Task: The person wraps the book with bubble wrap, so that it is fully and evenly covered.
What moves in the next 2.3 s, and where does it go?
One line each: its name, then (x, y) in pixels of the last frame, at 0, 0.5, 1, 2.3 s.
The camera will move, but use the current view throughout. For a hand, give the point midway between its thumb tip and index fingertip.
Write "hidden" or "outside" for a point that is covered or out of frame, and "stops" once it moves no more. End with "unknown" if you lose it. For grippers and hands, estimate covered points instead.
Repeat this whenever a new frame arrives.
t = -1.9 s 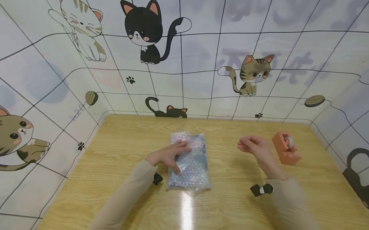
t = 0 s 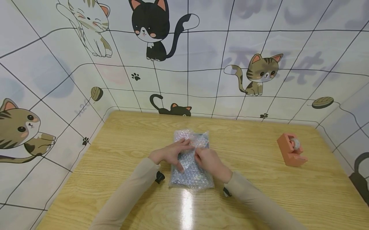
right hand: (199, 157) (197, 159) (196, 164) unknown

